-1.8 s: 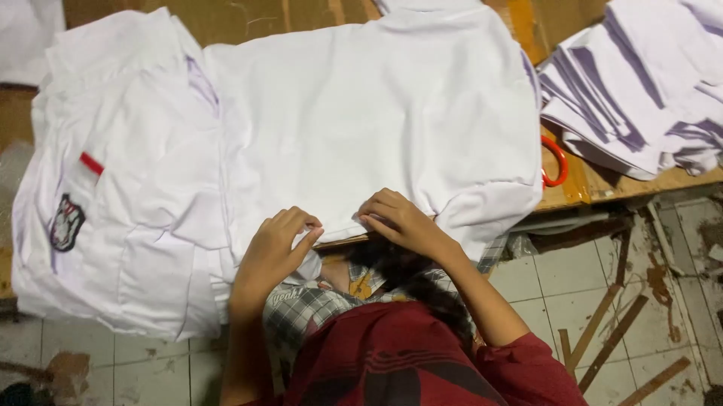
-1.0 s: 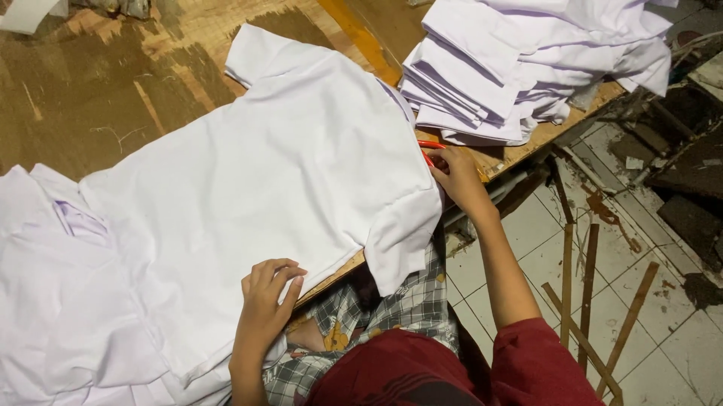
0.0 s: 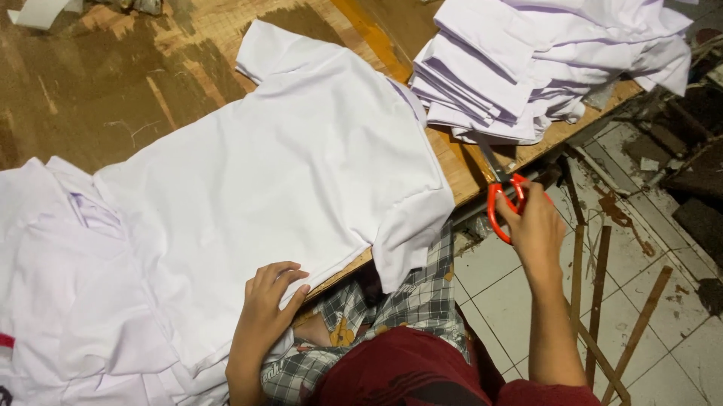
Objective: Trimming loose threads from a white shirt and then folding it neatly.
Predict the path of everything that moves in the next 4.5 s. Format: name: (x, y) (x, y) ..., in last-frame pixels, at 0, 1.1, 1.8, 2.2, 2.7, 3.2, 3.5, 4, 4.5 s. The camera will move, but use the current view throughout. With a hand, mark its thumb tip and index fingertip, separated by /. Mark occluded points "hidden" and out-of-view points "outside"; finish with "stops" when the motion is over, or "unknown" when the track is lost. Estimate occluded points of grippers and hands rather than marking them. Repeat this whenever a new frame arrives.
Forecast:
red-handled scissors: (503, 183) (326, 242) (325, 245) (321, 260) (316, 266) (319, 266) (321, 264) (379, 209) (409, 222)
white short-sleeved shirt: (277, 197) (294, 178) (292, 173) (293, 171) (290, 173) (289, 172) (288, 172) (288, 180) (288, 183)
left hand: (305, 290)/(308, 279) (256, 317)/(255, 318) (244, 318)/(245, 319) (240, 317)/(240, 319) (243, 317)/(243, 320) (242, 319)/(241, 322) (242, 320)/(242, 323) (316, 334)/(316, 311) (339, 270)/(337, 266)
right hand: (497, 195)/(520, 193) (338, 250)/(330, 227) (338, 254)/(326, 229) (343, 285)/(328, 241) (330, 280)/(321, 248) (335, 272)/(324, 248) (335, 269)/(327, 247) (391, 224)/(390, 198) (412, 247)/(418, 213)

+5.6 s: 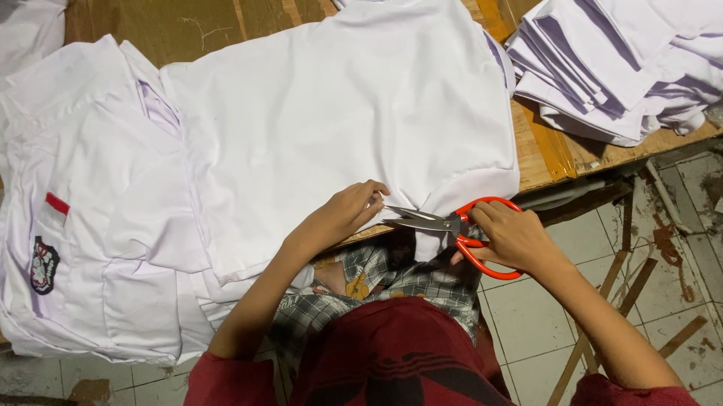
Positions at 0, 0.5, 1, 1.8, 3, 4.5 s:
red-handled scissors: (455, 226) (451, 228) (451, 227) (448, 227) (459, 205) (513, 160)
left hand: (381, 206)/(382, 195) (381, 206)/(385, 193) (381, 206)/(384, 194) (377, 203)/(380, 192) (357, 206)/(363, 196) (469, 293)/(492, 285)
right hand: (457, 256)/(474, 220) (456, 251)/(470, 225) (457, 251)/(470, 225) (451, 272)/(467, 221) (459, 231)/(474, 207) (502, 177)/(518, 170)

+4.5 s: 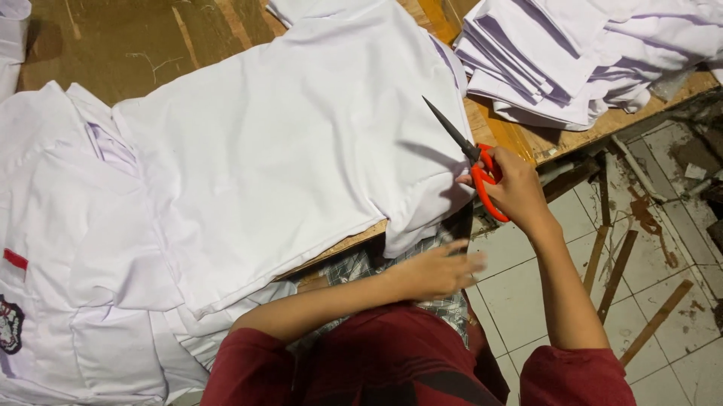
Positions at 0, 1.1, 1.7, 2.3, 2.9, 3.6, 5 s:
red-handled scissors: (476, 158) (469, 119) (437, 108) (473, 97) (510, 162) (523, 147) (510, 133)
left hand: (453, 292)/(474, 282) (416, 234)/(440, 214) (367, 281)/(376, 266) (315, 153)/(312, 119) (324, 192)/(326, 157) (359, 273)/(382, 245) (288, 191)/(286, 161)
right hand: (467, 176)/(481, 166) (460, 137)/(480, 129) (435, 129)/(450, 117) (459, 108)/(483, 125) (504, 173)/(521, 185) (522, 165)/(546, 148) (355, 222)/(354, 179)

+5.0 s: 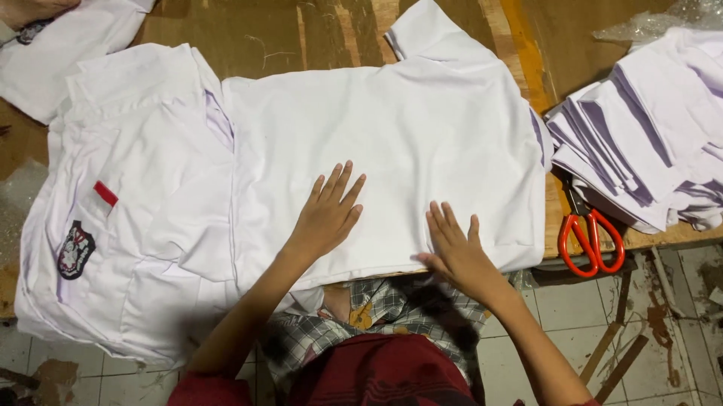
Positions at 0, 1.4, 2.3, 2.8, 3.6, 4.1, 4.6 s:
left hand: (361, 208)/(365, 179) (269, 93)/(248, 73) (319, 108)/(315, 86) (279, 76)/(260, 58) (344, 118)/(338, 96) (401, 220)/(390, 200) (349, 226)/(347, 197)
right hand: (416, 256)/(424, 215) (413, 91)/(417, 71) (423, 82)/(426, 68) (442, 66)/(442, 67) (451, 49)/(449, 47) (273, 144)/(265, 126) (250, 87)/(244, 57)

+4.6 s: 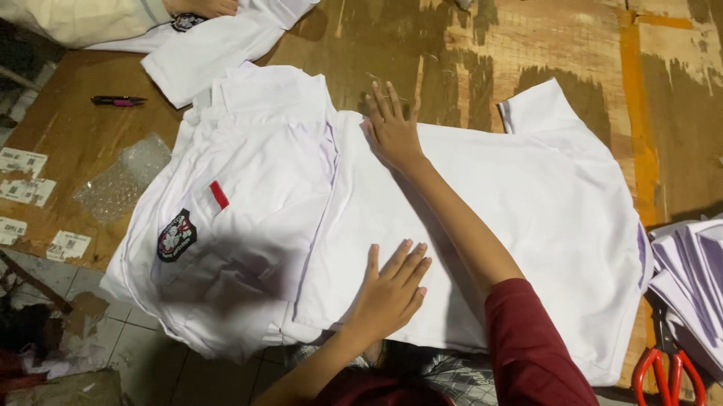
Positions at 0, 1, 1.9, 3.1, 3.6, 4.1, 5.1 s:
left hand: (425, 289)/(430, 259) (406, 286)/(411, 254) (391, 307)/(392, 269) (389, 305)/(391, 268) (376, 288)/(351, 250) (409, 289)/(415, 257) (405, 352)/(431, 322)
right hand: (362, 122)/(366, 93) (381, 123)/(385, 94) (368, 155)/(359, 130) (392, 124)/(399, 95) (468, 174)/(464, 145) (534, 323)/(537, 289) (618, 345)/(639, 353)

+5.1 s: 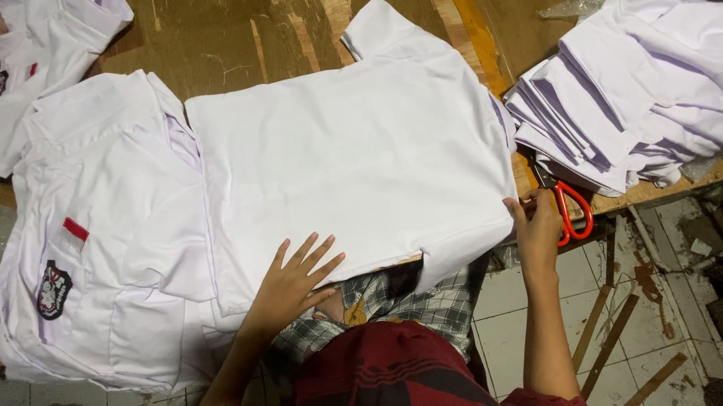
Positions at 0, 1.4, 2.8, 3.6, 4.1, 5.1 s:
white short-sleeved shirt: (356, 167) (356, 169) (357, 177) (356, 174) (355, 173) (336, 174)
left hand: (335, 291)/(345, 254) (330, 293)/(340, 260) (263, 303)/(280, 282) (270, 306)/(279, 272) (317, 211)/(328, 187) (458, 117)/(467, 110)
right hand: (507, 201)/(524, 199) (416, 292)/(417, 299) (397, 259)/(390, 225) (466, 226)/(454, 217) (495, 135)/(497, 121) (481, 100)/(476, 97)

